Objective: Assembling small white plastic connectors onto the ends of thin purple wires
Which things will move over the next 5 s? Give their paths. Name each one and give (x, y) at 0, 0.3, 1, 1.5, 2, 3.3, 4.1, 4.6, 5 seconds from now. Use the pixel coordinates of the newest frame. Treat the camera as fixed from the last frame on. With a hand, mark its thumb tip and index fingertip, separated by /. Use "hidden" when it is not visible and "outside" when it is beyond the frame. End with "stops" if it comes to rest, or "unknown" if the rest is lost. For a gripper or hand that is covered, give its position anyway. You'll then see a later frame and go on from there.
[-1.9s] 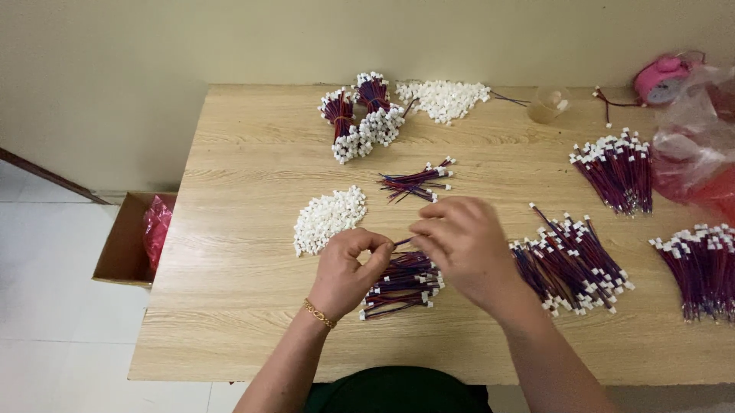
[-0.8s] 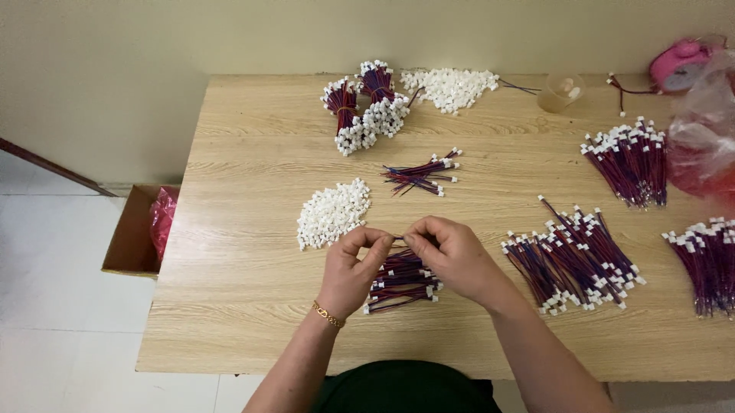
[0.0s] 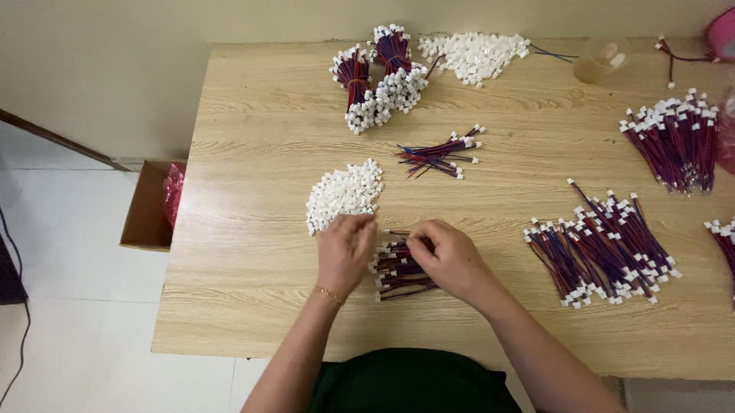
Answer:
left hand: (374, 224)/(375, 219) (376, 208)/(374, 205) (384, 225)/(388, 214) (390, 238)/(395, 233) (393, 239)/(396, 226) (398, 244)/(402, 233) (403, 247)/(405, 236) (401, 246)/(404, 237) (392, 236)/(396, 227)

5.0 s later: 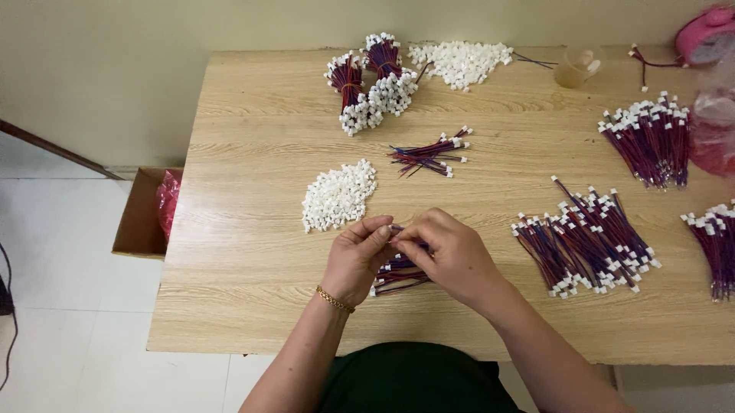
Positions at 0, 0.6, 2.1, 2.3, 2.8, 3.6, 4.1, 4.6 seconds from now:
purple wire pair with white plug: hidden hidden (451, 156) (460, 154) (430, 206) (424, 221) (409, 227) (410, 227)
left hand: (387, 228)/(391, 220) (388, 232)/(392, 223) (384, 230)/(388, 220) (390, 223)/(391, 211) (430, 210)/(432, 195) (389, 228)/(392, 227) (397, 232)/(400, 225) (399, 230)/(400, 229)
right hand: (401, 242)/(401, 238) (407, 232)/(413, 236) (459, 158)/(461, 156) (472, 161)/(474, 155) (438, 209)/(435, 192) (443, 221)/(444, 200) (418, 232)/(413, 233) (419, 230)/(414, 231)

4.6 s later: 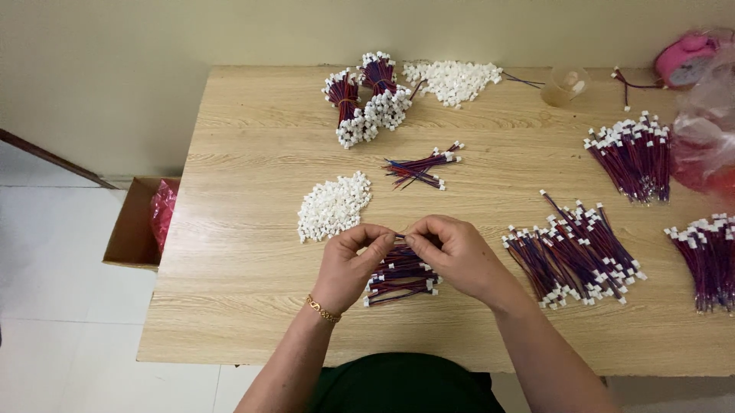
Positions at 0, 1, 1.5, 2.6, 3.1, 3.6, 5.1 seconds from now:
left hand: (392, 238)/(393, 237) (373, 204)/(367, 194) (372, 198)/(369, 195) (378, 242)/(379, 238) (384, 248)/(383, 237) (385, 252)/(387, 239) (381, 245)/(386, 235)
right hand: (411, 238)/(406, 239) (413, 234)/(413, 237) (413, 230)/(414, 235) (404, 255)/(406, 256) (403, 255)/(406, 256) (403, 255)/(405, 258) (396, 256)/(394, 253)

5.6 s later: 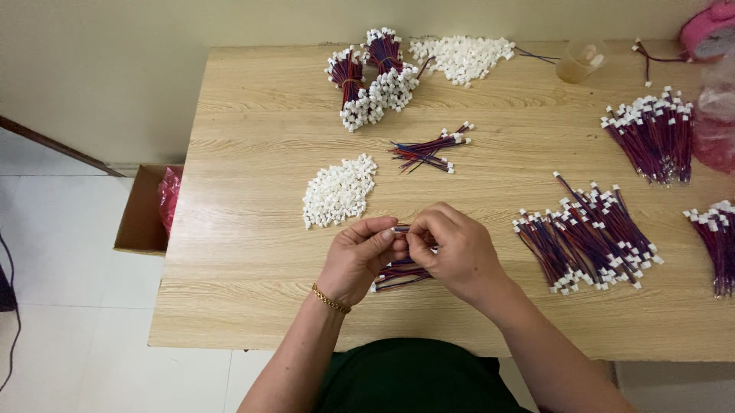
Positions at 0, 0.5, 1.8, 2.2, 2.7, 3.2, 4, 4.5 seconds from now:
purple wire pair with white plug: hidden hidden (422, 163) (418, 200) (417, 219) (418, 214) (407, 222) (406, 225)
left hand: (391, 234)/(395, 222) (394, 234)/(398, 224) (385, 211)/(387, 192) (420, 205)/(421, 191) (418, 225)/(423, 213) (379, 223)/(383, 220) (389, 222)/(398, 218) (395, 226)/(398, 224)
right hand: (412, 232)/(418, 236) (408, 232)/(415, 236) (447, 171)/(447, 163) (436, 200)/(429, 185) (430, 222)/(422, 203) (462, 213)/(458, 193) (416, 225)/(413, 224) (415, 227)/(415, 229)

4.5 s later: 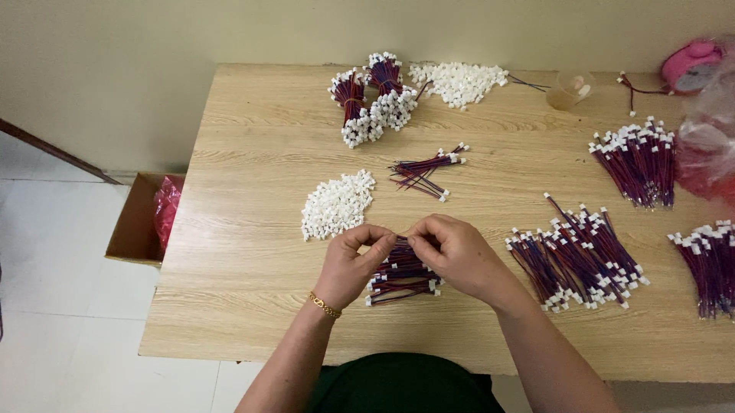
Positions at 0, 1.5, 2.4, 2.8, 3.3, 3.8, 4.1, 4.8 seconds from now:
left hand: (392, 238)/(395, 237) (363, 213)/(363, 209) (370, 219)/(368, 215) (390, 238)/(388, 227) (391, 248)/(393, 234) stops
right hand: (412, 239)/(412, 241) (411, 229)/(411, 232) (410, 235)/(409, 236) (408, 240)/(411, 242) (402, 252)/(407, 253) stops

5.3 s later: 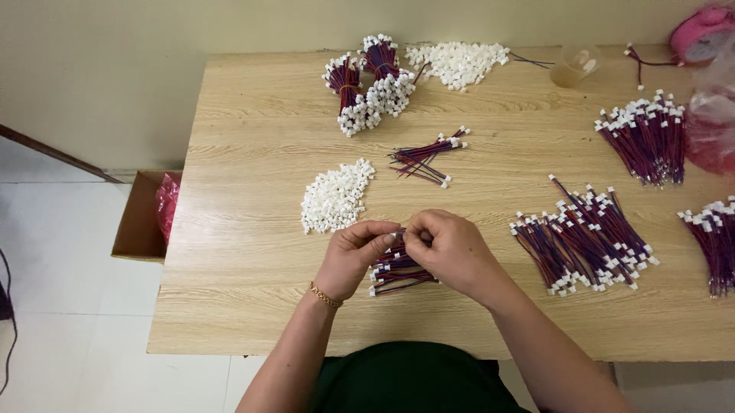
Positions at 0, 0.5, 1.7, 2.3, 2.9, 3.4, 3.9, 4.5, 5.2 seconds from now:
small white connector: (394, 235) (394, 234) (388, 227) (391, 229) (381, 226) hidden hidden hidden hidden
purple wire pair with white plug: hidden hidden hidden hidden (421, 173) (427, 180) (415, 225) (399, 226) (409, 232)
left hand: (395, 238)/(398, 226) (394, 235)/(397, 226) (385, 229)/(390, 219) (389, 232)/(393, 222) (388, 242)/(390, 232) (387, 227)/(389, 209) (419, 227)/(421, 220) (383, 231)/(382, 220) (411, 238)/(414, 235)
right hand: (406, 238)/(411, 242) (402, 234)/(407, 240) (402, 229)/(409, 233) (405, 228)/(413, 233) (439, 198)/(442, 193) (442, 196)/(448, 192) (425, 227)/(421, 217) (438, 222)/(431, 208) (421, 233)/(413, 218)

